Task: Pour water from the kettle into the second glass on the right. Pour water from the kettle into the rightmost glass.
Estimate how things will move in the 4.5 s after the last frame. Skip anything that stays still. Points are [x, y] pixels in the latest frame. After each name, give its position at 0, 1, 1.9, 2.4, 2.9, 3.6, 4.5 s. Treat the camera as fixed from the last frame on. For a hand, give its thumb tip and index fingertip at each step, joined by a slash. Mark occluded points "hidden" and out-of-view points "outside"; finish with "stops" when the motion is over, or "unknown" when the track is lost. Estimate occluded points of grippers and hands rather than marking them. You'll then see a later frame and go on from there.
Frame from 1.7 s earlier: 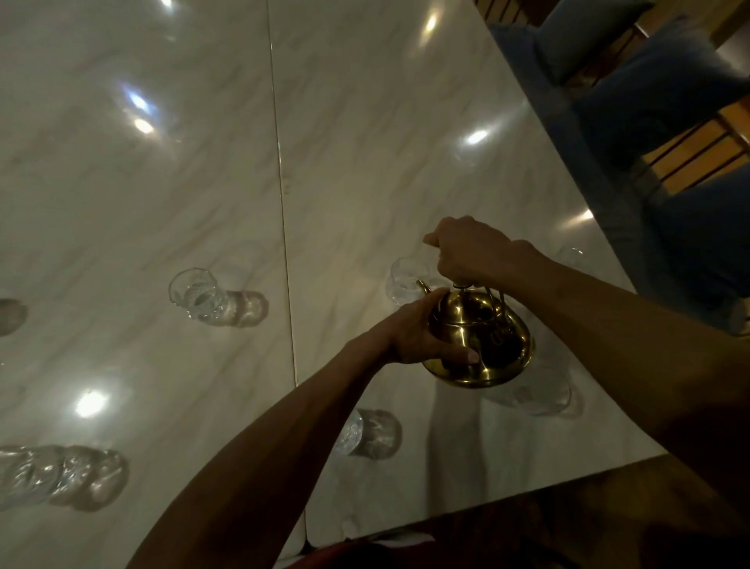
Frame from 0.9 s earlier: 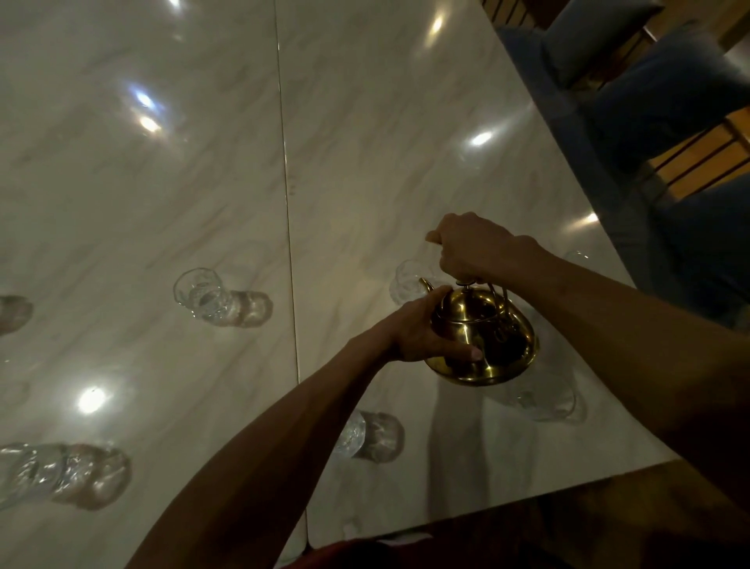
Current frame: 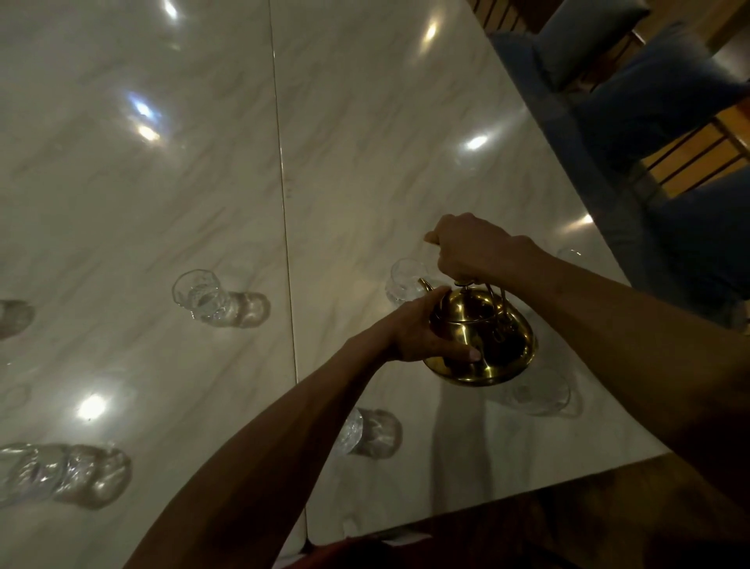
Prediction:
gold metal kettle: [479, 331] [472, 363] outside [648, 546] [656, 501] [660, 490] [662, 494]
left hand: [480, 356]/[458, 294] [464, 392]/[462, 315] outside/[581, 494] outside/[607, 460] [649, 537]/[614, 444] [656, 520]/[624, 438] [666, 528]/[618, 434]
right hand: [441, 255]/[433, 230] [476, 278]/[465, 236] [615, 451]/[601, 394] [634, 437]/[621, 384] [618, 403]/[600, 364] stops

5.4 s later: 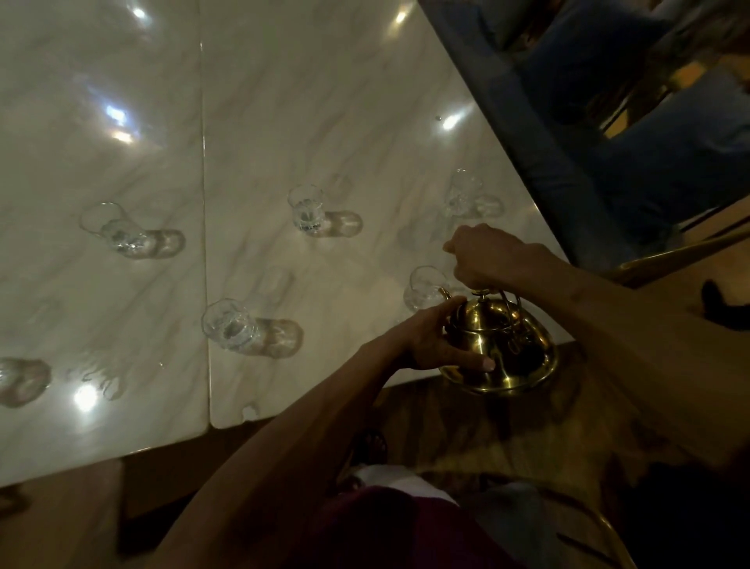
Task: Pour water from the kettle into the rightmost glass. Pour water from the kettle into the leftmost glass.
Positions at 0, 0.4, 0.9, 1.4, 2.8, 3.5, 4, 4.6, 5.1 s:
gold metal kettle: [497, 343] [497, 343] [509, 342] [517, 311] [539, 203] [538, 191] stops
left hand: [486, 363]/[476, 306] [483, 362]/[477, 304] [502, 368]/[488, 306] [525, 341]/[504, 273] [534, 215]/[515, 183] [533, 200]/[510, 175] [531, 196]/[509, 173] stops
right hand: [460, 266]/[451, 245] [465, 265]/[453, 243] [486, 258]/[469, 227] [517, 222]/[503, 184] [515, 140]/[499, 119] [500, 138]/[484, 122] [501, 138]/[481, 125] [501, 136]/[481, 124] [505, 132]/[483, 123]

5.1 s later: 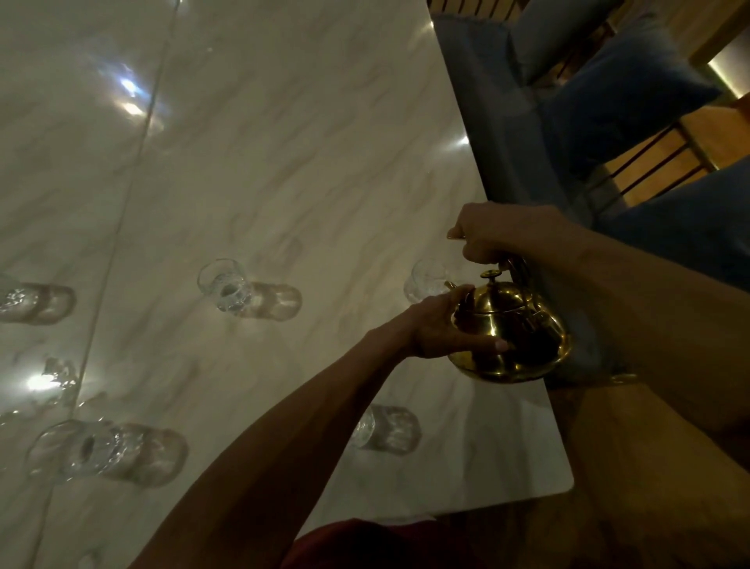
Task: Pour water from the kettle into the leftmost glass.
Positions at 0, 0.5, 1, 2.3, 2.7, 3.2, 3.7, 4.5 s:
gold metal kettle: [509, 330] [509, 326] [508, 327] [472, 350] [321, 382] outside outside outside
left hand: [492, 340]/[479, 290] [493, 338]/[476, 289] [492, 338]/[475, 289] [454, 369]/[454, 293] [309, 412]/[313, 298] outside outside outside
right hand: [474, 245]/[452, 222] [474, 240]/[449, 219] [472, 241]/[449, 218] [449, 263]/[447, 220] [233, 279]/[250, 206] outside outside outside

